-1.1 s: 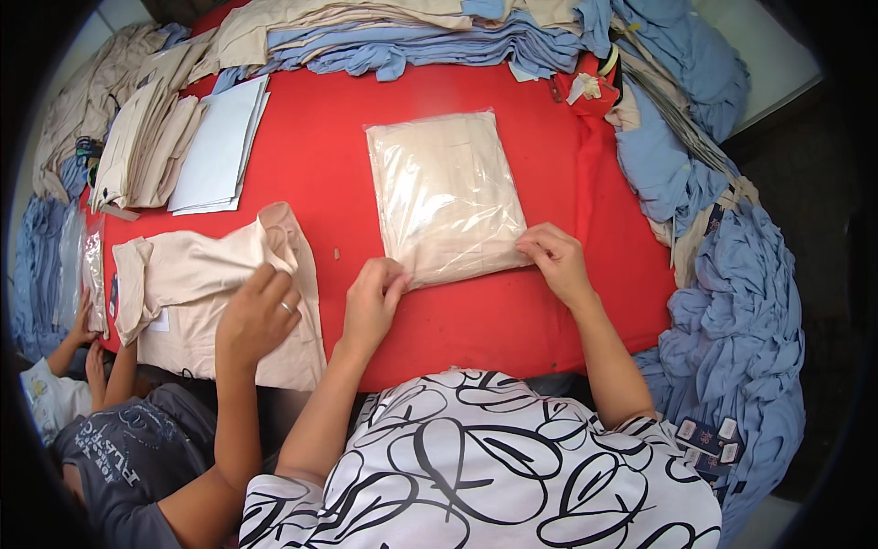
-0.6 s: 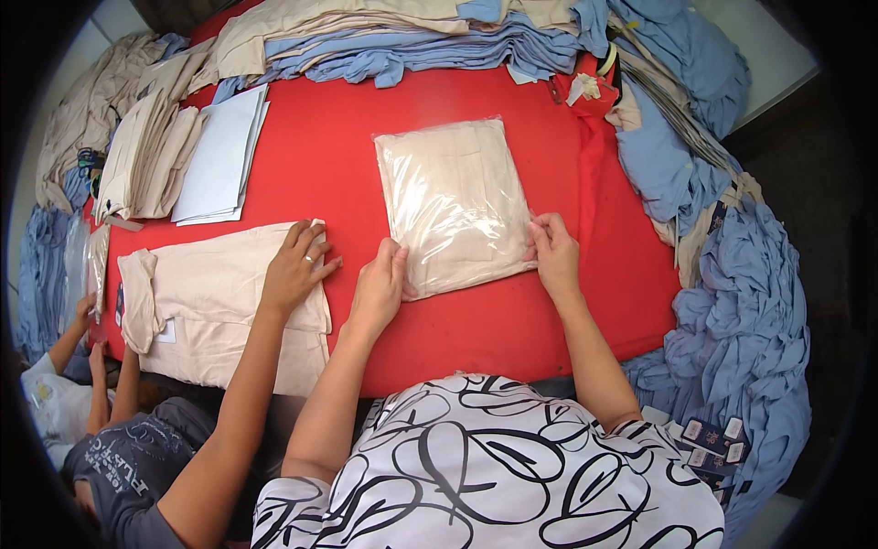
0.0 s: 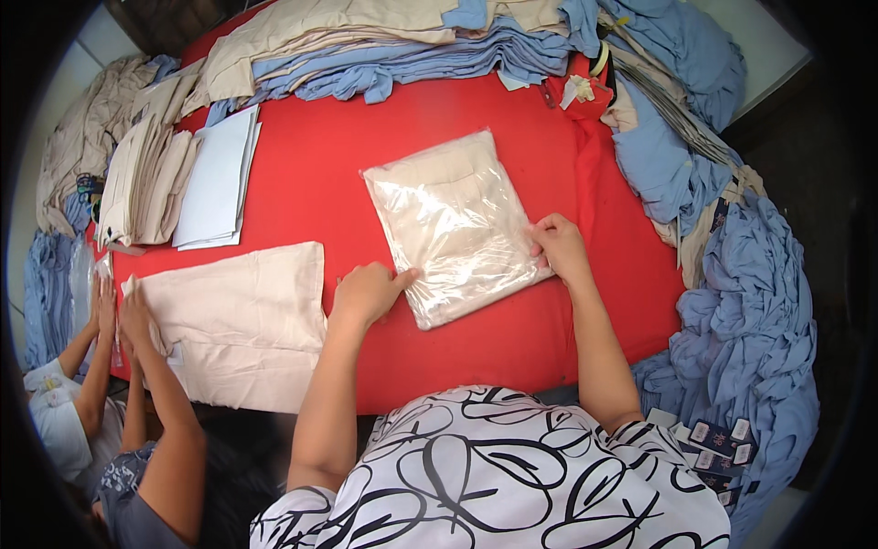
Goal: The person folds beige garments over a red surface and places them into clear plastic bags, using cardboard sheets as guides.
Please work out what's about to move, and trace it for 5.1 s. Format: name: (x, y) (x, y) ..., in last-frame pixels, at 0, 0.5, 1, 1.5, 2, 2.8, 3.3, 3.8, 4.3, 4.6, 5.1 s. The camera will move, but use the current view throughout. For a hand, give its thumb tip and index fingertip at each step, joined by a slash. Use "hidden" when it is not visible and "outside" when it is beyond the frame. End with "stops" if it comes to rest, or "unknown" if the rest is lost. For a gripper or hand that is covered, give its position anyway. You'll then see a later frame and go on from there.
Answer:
left hand: (410, 267)/(388, 296) (465, 176)/(475, 157) (462, 180)/(471, 152) (440, 308)/(435, 278) (446, 309)/(439, 273) (476, 281)/(473, 245) (493, 285)/(489, 246) (519, 267)/(518, 237) (518, 267)/(517, 237) (521, 271)/(517, 237) (489, 298)/(477, 254)
right hand: (529, 226)/(537, 228) (413, 271)/(427, 213) (414, 277)/(429, 219) (446, 305)/(432, 269) (503, 248)/(502, 218) (539, 196)/(539, 188) (534, 215)/(532, 214) (520, 210)/(517, 201) (539, 190)/(539, 185) (526, 232)/(519, 217) (498, 225)/(518, 199)

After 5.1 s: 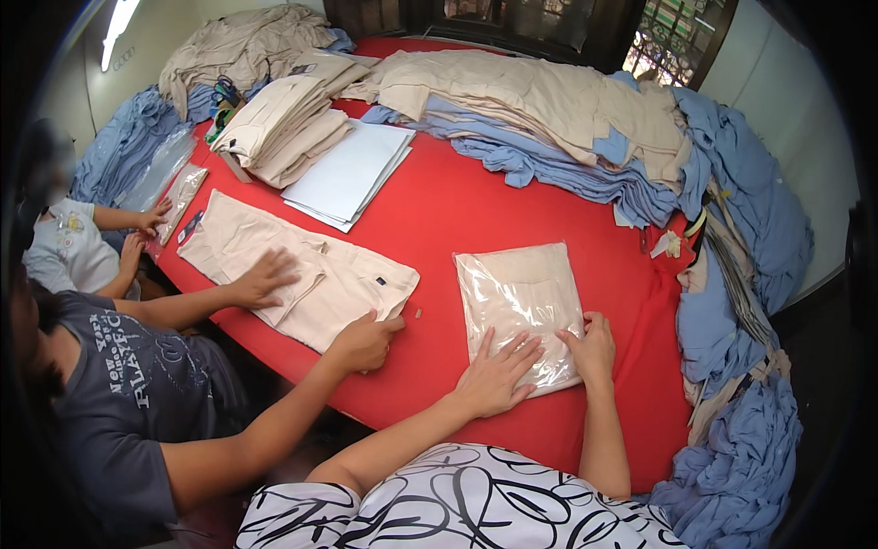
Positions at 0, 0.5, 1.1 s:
folded beige garment in clear plastic bag: (521, 317) (549, 343) (482, 249)
left hand: (531, 387)/(540, 347) (470, 365)/(498, 339) (457, 258)/(455, 226)
right hand: (564, 332)/(589, 319) (608, 329)/(606, 300) (592, 358)/(596, 347)

